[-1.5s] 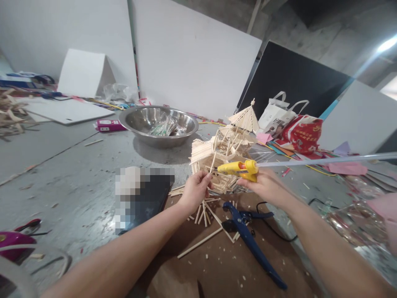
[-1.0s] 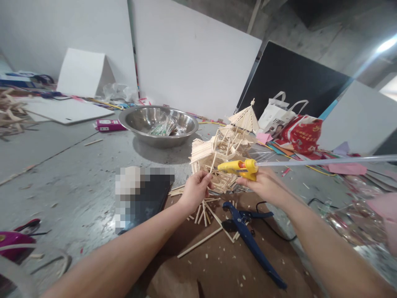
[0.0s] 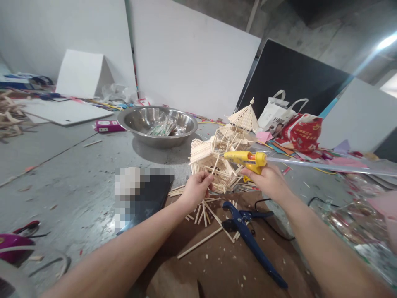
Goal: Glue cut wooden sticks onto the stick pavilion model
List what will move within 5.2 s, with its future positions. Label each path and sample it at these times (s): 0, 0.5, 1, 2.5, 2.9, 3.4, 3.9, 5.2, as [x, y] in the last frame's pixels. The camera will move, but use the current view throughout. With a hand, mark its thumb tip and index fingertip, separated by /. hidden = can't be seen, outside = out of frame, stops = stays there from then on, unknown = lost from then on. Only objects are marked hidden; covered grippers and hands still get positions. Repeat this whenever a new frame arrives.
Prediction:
yellow hot glue gun: [247, 158] [246, 157] [247, 157] [245, 158] [249, 160] [260, 162] [276, 164] [288, 165]
left hand: [215, 176]/[213, 183] [214, 175]/[213, 183] [215, 175]/[213, 181] [214, 175]/[213, 180] [214, 175]/[213, 181] [207, 172]/[209, 181] [199, 201]/[200, 206] [202, 216]/[203, 217]
right hand: [242, 170]/[245, 169] [241, 170]/[243, 168] [243, 169]/[244, 168] [242, 169]/[243, 168] [244, 171]/[246, 169] [253, 173]/[254, 175] [268, 176]/[264, 176] [278, 178]/[273, 177]

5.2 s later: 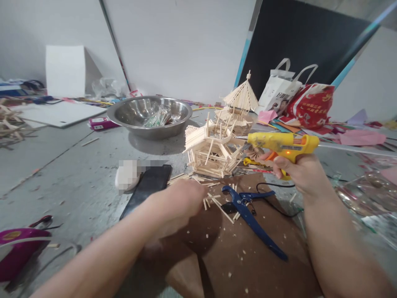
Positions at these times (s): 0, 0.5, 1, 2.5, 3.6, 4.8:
yellow hot glue gun: [283, 143] [284, 143] [277, 144] [269, 149] [268, 149] [277, 146]
long wooden stick: hidden [200, 226] [191, 231] stops
long wooden stick: [221, 209] [221, 209] [221, 209] [210, 192] [214, 219] [214, 219]
left hand: [198, 201]/[200, 202] [213, 205]/[214, 206] [270, 287]/[276, 243] [241, 216]/[234, 212] [212, 191]/[212, 192] [208, 187]/[211, 184]
right hand: [273, 158]/[268, 158] [274, 157]/[269, 157] [267, 160]/[264, 161] [260, 164]/[257, 163] [260, 163]/[257, 162] [266, 160]/[263, 160]

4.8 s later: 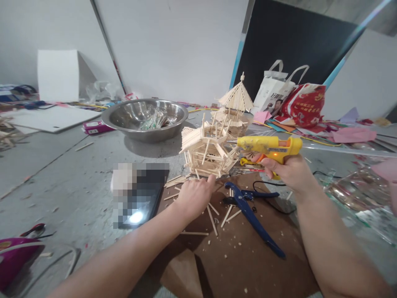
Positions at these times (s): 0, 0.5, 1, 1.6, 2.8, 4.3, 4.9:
yellow hot glue gun: [270, 146] [268, 147] [269, 147] [268, 147] [265, 148] [248, 140] [233, 139]
left hand: [205, 189]/[208, 185] [210, 197]/[206, 197] [205, 178]/[202, 184] [201, 163]/[201, 165] stops
right hand: [261, 160]/[258, 160] [259, 160]/[257, 161] [259, 161]/[256, 161] [259, 161]/[257, 160] [256, 163]/[253, 162] [244, 152]/[244, 156] [230, 149]/[232, 148]

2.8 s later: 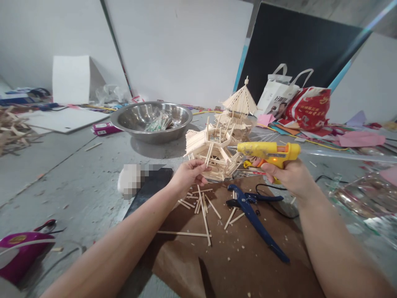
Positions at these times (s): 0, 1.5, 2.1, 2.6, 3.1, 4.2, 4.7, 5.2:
yellow hot glue gun: [269, 151] [252, 142] [237, 141] [236, 140] [236, 140] [236, 142] [238, 142] [233, 151]
right hand: [261, 165]/[257, 165] [248, 154]/[248, 158] [234, 151]/[236, 150] [233, 150]/[236, 151] [232, 151]/[235, 151] [233, 152]/[235, 152] [234, 152]/[236, 153] [231, 162]/[231, 159]

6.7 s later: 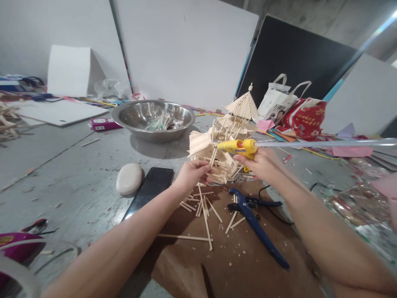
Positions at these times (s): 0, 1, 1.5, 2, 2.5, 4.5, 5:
yellow hot glue gun: [239, 147] [239, 145] [246, 141] [261, 143] [261, 145] [238, 151] [234, 152]
left hand: [212, 167]/[211, 167] [210, 165]/[212, 167] [209, 163]/[212, 167] [216, 163]/[207, 159] [218, 152]/[211, 153] [207, 165]/[202, 175] [206, 165]/[202, 174]
right hand: [236, 156]/[239, 155] [236, 155]/[237, 152] [243, 152]/[243, 149] [257, 153]/[255, 160] [259, 155]/[256, 163] [237, 161]/[237, 159] [233, 162]/[234, 157]

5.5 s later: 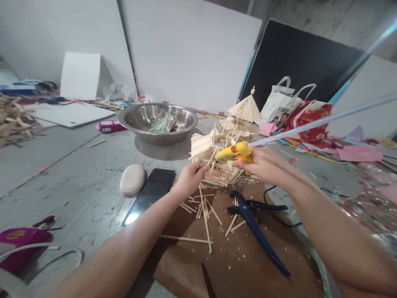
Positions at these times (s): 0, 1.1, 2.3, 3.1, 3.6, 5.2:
yellow hot glue gun: [236, 152] [243, 146] [242, 149] [257, 148] [256, 148] hidden
left hand: [207, 167]/[205, 176] [212, 169]/[206, 176] [213, 167]/[208, 173] [220, 158]/[211, 159] [216, 157]/[211, 159] [206, 166]/[196, 177]
right hand: [235, 163]/[235, 157] [240, 155]/[241, 151] [239, 158]/[240, 155] [253, 158]/[256, 167] [255, 159]/[256, 169] unknown

